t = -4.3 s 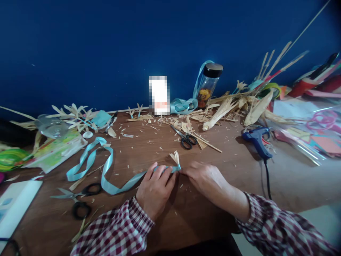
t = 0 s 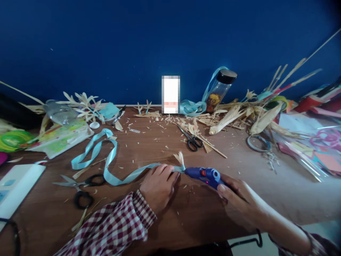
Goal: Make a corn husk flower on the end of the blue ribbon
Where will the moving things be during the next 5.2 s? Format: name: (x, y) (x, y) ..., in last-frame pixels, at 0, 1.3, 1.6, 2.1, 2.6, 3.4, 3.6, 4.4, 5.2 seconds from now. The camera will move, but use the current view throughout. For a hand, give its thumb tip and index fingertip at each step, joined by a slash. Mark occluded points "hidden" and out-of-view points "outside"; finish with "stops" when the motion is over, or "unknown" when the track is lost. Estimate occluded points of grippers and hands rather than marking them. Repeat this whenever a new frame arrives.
right hand: (217, 185)/(217, 193) (224, 183)/(223, 194) (221, 183)/(222, 194) (223, 187)/(224, 197) (219, 186)/(215, 190) (217, 187)/(213, 191) (221, 188)/(220, 195) (215, 181)/(217, 190) (219, 182)/(226, 196)

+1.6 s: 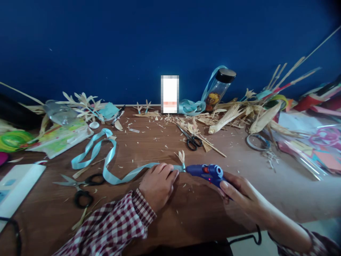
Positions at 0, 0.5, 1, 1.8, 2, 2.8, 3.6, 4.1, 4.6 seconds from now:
blue hot glue gun: (210, 174) (213, 177) (208, 177) (207, 178) (211, 178) (203, 172) (210, 172) (209, 170) (201, 171)
right hand: (219, 182)/(221, 193) (221, 186)/(222, 196) (217, 185)/(214, 189) (216, 186)/(212, 190) (219, 186)/(219, 193) (214, 180)/(216, 188) (218, 180)/(224, 194) (217, 179)/(223, 192) (212, 177)/(215, 188)

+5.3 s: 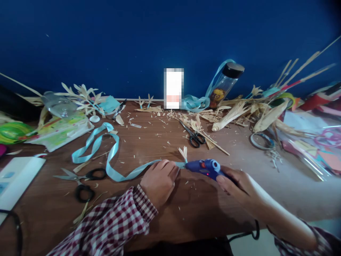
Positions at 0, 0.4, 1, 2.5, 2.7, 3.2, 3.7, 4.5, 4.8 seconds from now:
blue hot glue gun: (208, 169) (208, 164) (206, 167) (216, 166) (215, 166) (218, 167) (217, 168) (212, 166) (212, 166)
right hand: (216, 175)/(213, 181) (215, 173)/(213, 179) (216, 175)/(217, 183) (225, 175)/(228, 188) (224, 176)/(227, 188) (226, 177)/(231, 190) (226, 178)/(228, 188) (221, 176)/(222, 185) (221, 175)/(220, 183)

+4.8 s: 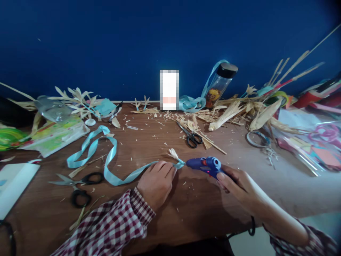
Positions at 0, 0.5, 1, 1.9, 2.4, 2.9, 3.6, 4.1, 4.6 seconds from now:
blue hot glue gun: (208, 166) (209, 165) (210, 164) (207, 165) (257, 150) (263, 145) (259, 148) stops
small corn husk flower: (174, 154) (177, 151) (177, 151) (177, 151) (178, 149) (178, 150) (178, 150) (183, 146) (185, 151)
left hand: (170, 178)/(176, 171) (172, 173)/(179, 160) (173, 174)/(182, 158) (172, 175)/(182, 158) (171, 170)/(182, 152) (172, 170)/(179, 156) (170, 166)/(172, 161) (174, 165)/(175, 163) (177, 169)/(175, 168)
right hand: (217, 174)/(217, 183) (218, 174)/(219, 183) (219, 173)/(218, 181) (219, 174)/(218, 181) (264, 162)/(264, 150) (264, 152)/(272, 143) (180, 153)/(185, 156) (184, 154)/(185, 148) (186, 160)/(180, 156)

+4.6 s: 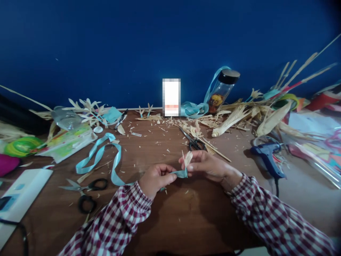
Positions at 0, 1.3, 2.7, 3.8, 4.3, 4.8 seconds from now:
long light blue ribbon: (117, 160) (120, 160) stops
small corn husk flower: (187, 159) (181, 163) (173, 167) (175, 165) (175, 164) (178, 165)
left hand: (179, 177)/(177, 176) (178, 184)/(179, 182) (179, 181)/(177, 184) stops
right hand: (187, 169)/(182, 165) (181, 172)/(180, 173) (179, 178)/(176, 175) (180, 175)/(177, 175) (179, 173)/(178, 173) (178, 175)/(180, 175)

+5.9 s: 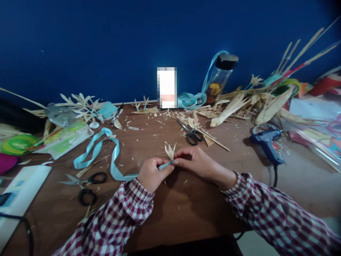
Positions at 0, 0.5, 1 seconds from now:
small corn husk flower: (170, 152) (177, 148) (176, 152)
left hand: (175, 166)/(174, 170) (175, 165)/(172, 165) (145, 174)/(141, 168)
right hand: (175, 161)/(172, 162) (177, 157)/(178, 161) (179, 161)/(179, 163)

